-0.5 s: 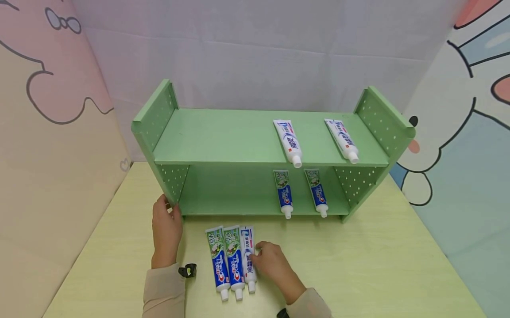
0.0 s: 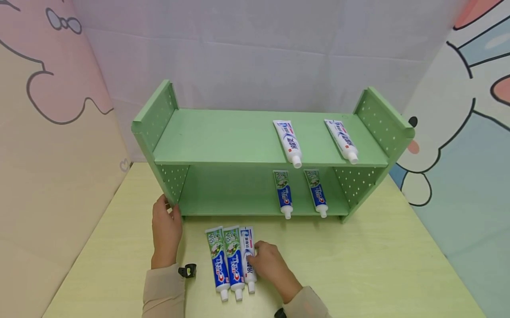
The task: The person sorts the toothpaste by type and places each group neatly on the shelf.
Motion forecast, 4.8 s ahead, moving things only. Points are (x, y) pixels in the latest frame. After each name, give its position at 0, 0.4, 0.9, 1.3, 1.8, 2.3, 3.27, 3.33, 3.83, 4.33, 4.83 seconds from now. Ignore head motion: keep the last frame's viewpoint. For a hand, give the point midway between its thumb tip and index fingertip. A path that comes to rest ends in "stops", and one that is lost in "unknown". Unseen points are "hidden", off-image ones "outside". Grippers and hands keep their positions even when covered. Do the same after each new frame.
white toothpaste tube: (249, 257) (249, 257) (248, 257) (249, 258) (249, 257) (250, 258) (254, 256) (254, 256) (255, 253) (254, 249) (255, 242)
right hand: (249, 252) (250, 253) (249, 254) (249, 254) (249, 254) (249, 254) (256, 252) (256, 251) (255, 249) (254, 245) (254, 238)

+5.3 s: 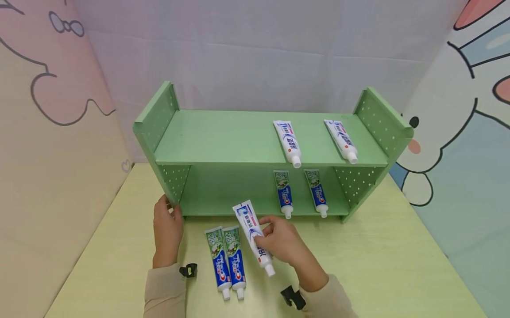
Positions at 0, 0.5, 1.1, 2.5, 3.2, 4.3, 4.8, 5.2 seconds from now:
white toothpaste tube: (254, 237) (254, 233) (252, 226) (256, 184) (254, 166) (248, 145) (243, 143) (241, 142)
right hand: (255, 232) (255, 229) (253, 221) (256, 180) (255, 161) (250, 139) (245, 136) (244, 136)

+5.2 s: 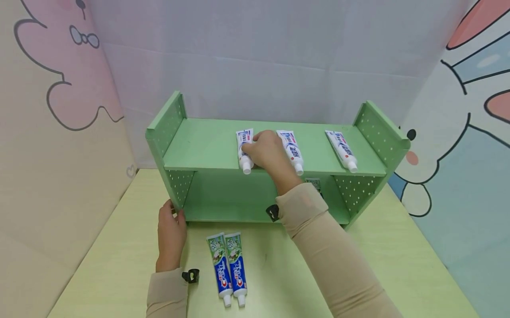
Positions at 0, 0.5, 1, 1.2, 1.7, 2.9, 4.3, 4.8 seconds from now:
right hand: (249, 143) (247, 149) (250, 140) (248, 139) (245, 147) (245, 171) (237, 210) (234, 224)

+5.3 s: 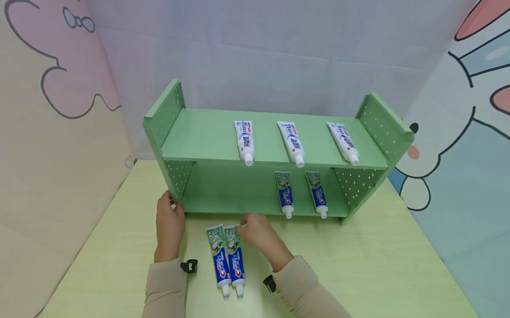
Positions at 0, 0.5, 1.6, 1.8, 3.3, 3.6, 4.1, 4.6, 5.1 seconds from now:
right hand: (236, 226) (239, 233) (234, 251) (234, 251) (234, 246) (236, 246) (236, 248) (236, 243) (233, 237)

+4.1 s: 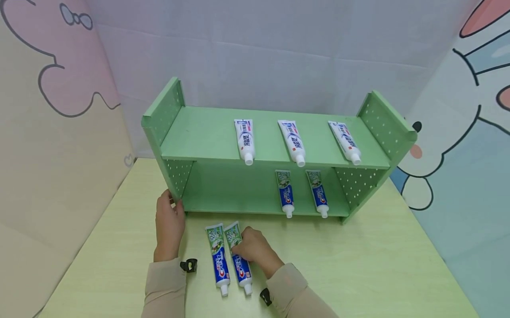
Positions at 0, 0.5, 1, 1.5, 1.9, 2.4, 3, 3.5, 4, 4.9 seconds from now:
green and blue Crest toothpaste tube: (240, 256) (238, 254) (236, 250) (239, 235) (244, 223) (250, 210) (253, 199) (253, 193) stops
right hand: (236, 247) (236, 243) (232, 236) (237, 222) (243, 210) (250, 197) (254, 186) (255, 182) stops

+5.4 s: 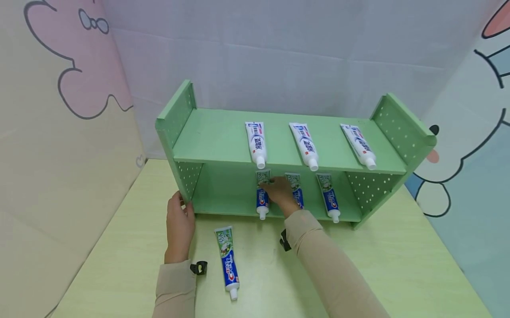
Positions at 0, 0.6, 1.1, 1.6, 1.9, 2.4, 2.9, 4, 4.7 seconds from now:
right hand: (264, 182) (266, 183) (265, 183) (260, 188) (256, 190) (249, 201) (244, 212) (233, 239) (230, 251)

